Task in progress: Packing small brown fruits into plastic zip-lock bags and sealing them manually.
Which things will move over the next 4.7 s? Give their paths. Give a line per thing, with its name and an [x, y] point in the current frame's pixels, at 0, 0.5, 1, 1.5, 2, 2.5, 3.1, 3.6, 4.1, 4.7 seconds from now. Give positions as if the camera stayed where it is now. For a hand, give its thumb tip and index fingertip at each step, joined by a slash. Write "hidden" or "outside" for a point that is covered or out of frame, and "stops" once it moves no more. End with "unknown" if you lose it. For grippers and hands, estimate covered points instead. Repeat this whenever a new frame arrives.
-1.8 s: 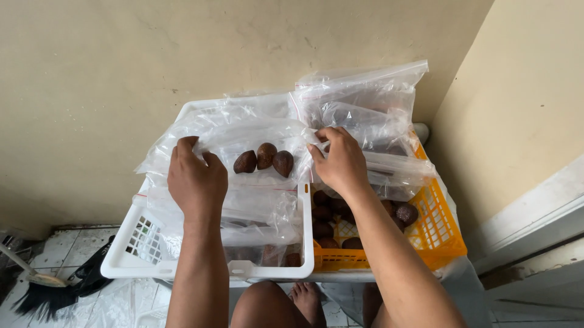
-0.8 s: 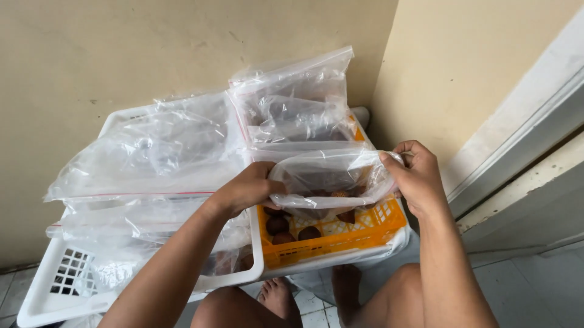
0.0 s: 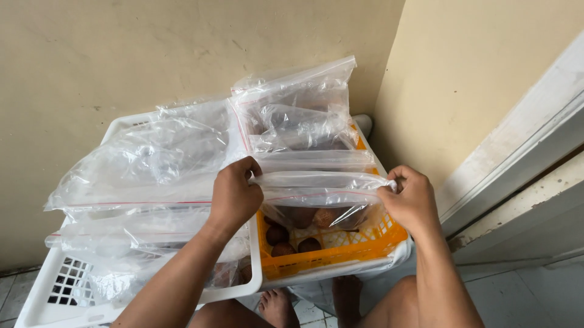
left hand: [249, 190]/[259, 180] [271, 200]/[270, 194] [280, 204]/[285, 196] [250, 172]/[244, 166] [261, 172]/[273, 166] [254, 183]/[252, 182] [270, 185]/[285, 184] [255, 173]/[248, 170] [265, 167]/[271, 160] [251, 180]/[251, 173]
right hand: [385, 189]/[387, 183] [386, 189]/[386, 195] [380, 194]/[379, 185] [385, 186]/[387, 179] [377, 210]/[370, 206] [400, 182]/[404, 185] [385, 180]/[387, 182] [392, 183]/[398, 180] [409, 178]/[393, 173] [388, 170]/[401, 184]

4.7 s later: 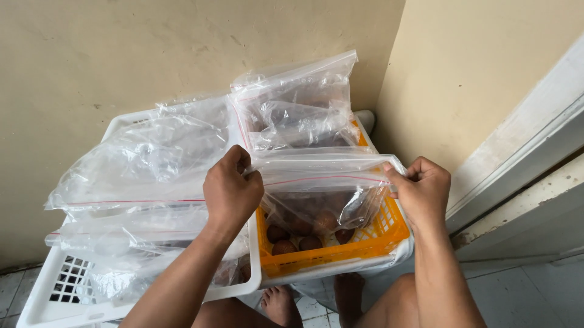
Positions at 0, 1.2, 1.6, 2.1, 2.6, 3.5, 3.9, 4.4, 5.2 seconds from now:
left hand: [249, 177]/[249, 170] [245, 165]/[239, 164] [249, 158]/[247, 155] [264, 163]/[266, 164] [238, 171]/[244, 163] [265, 174]/[255, 168] [226, 156]/[227, 155] [238, 156]/[240, 147] [237, 162]/[253, 151]
right hand: [388, 165]/[403, 180] [391, 179]/[396, 172] [380, 187]/[375, 186] [381, 177]/[394, 185] [393, 166]/[392, 164] [389, 168]/[402, 182] [398, 172]/[408, 167] [397, 168]/[401, 156] [394, 167]/[394, 152]

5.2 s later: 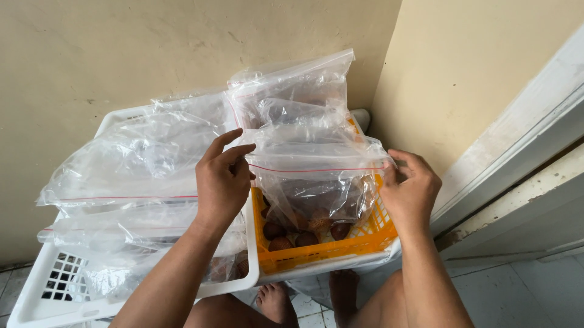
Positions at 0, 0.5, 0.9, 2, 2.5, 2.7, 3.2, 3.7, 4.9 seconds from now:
clear zip-lock bag with brown fruits: [315, 182] [312, 182] [312, 181] [303, 184] [304, 186] [305, 188] [303, 189] [308, 188] [316, 193]
left hand: [236, 160]/[252, 149] [227, 164]/[255, 143] [220, 157]/[240, 143] [253, 150]/[254, 154] [258, 155]/[249, 168] [260, 158]/[253, 167] [265, 163]/[257, 172] [267, 160]/[255, 166] [269, 178]/[272, 178]
right hand: [391, 166]/[391, 151] [389, 174]/[371, 155] [376, 185]/[388, 140] [282, 150]/[287, 150] [276, 162]/[285, 158] [282, 157]/[288, 158] [281, 161]/[285, 166] [283, 158]/[288, 161] [297, 184]/[295, 181]

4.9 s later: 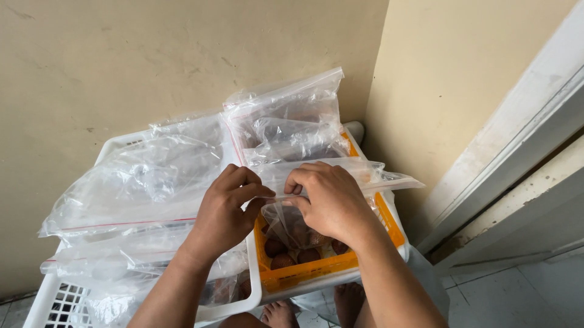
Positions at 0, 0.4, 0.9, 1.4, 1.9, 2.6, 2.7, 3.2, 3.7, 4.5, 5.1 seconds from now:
left hand: [266, 197]/[268, 197] [271, 201]/[272, 198] [271, 199]/[271, 190] [275, 193]/[269, 187] [281, 189]/[277, 190] [278, 186]/[274, 190] [269, 182]/[268, 185] [271, 182]/[271, 186] [294, 184]/[296, 185] [326, 184]/[322, 173] [333, 183]/[331, 181]
right hand: [293, 202]/[291, 199] [295, 197]/[296, 199] [293, 190]/[293, 194] [301, 188]/[302, 192] [301, 186]/[300, 192] [302, 190]/[302, 192] [308, 189]/[309, 188] [328, 186]/[328, 184] [329, 186]/[327, 183] [343, 171]/[349, 174] [343, 175]/[348, 179]

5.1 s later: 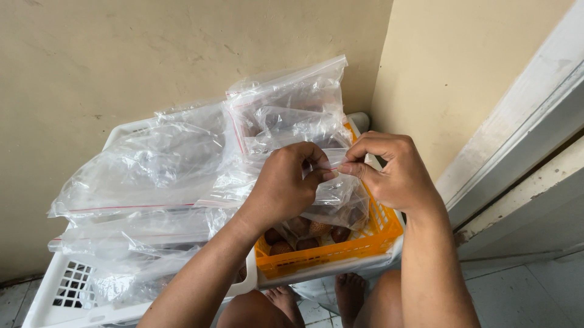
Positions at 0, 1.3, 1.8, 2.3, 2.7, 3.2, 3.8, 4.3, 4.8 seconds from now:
left hand: [329, 172]/[327, 170] [320, 178]/[317, 168] [320, 179]/[318, 174] [312, 173]/[311, 170] [297, 172]/[294, 170] [263, 156]/[271, 153] [261, 150]/[258, 156] [267, 152]/[270, 150] [265, 186]/[272, 179]
right hand: [338, 163]/[344, 168] [337, 162]/[343, 168] [336, 165]/[342, 167] [338, 177]/[334, 166] [341, 164]/[341, 164] [337, 162]/[338, 160] [337, 161]/[338, 165] [351, 151]/[353, 143] [369, 183]/[365, 179]

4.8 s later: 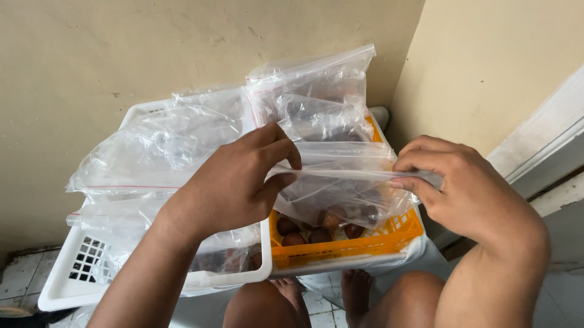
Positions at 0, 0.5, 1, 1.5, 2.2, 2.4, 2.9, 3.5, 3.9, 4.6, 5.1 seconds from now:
clear zip-lock bag with brown fruits: [336, 193] [334, 196] [333, 188] [332, 201] [330, 204] [331, 206] [330, 204] [332, 205] [336, 215] stops
left hand: [287, 176]/[295, 170] [287, 185]/[285, 167] [260, 181]/[276, 171] [282, 184]/[290, 186] [296, 206]/[303, 173] [295, 190]/[300, 187] [291, 201]/[298, 176] [291, 188]/[304, 176] [302, 198]/[304, 202] [309, 208]/[311, 192] [303, 196]/[305, 200]
right hand: [394, 181]/[390, 176] [370, 211]/[381, 172] [391, 174]/[383, 166] [378, 182]/[369, 182] [363, 197]/[360, 176] [374, 188]/[367, 188] [354, 200]/[354, 173] [359, 188]/[358, 177] [364, 195]/[363, 205] [358, 218]/[359, 199] [361, 198]/[360, 210]

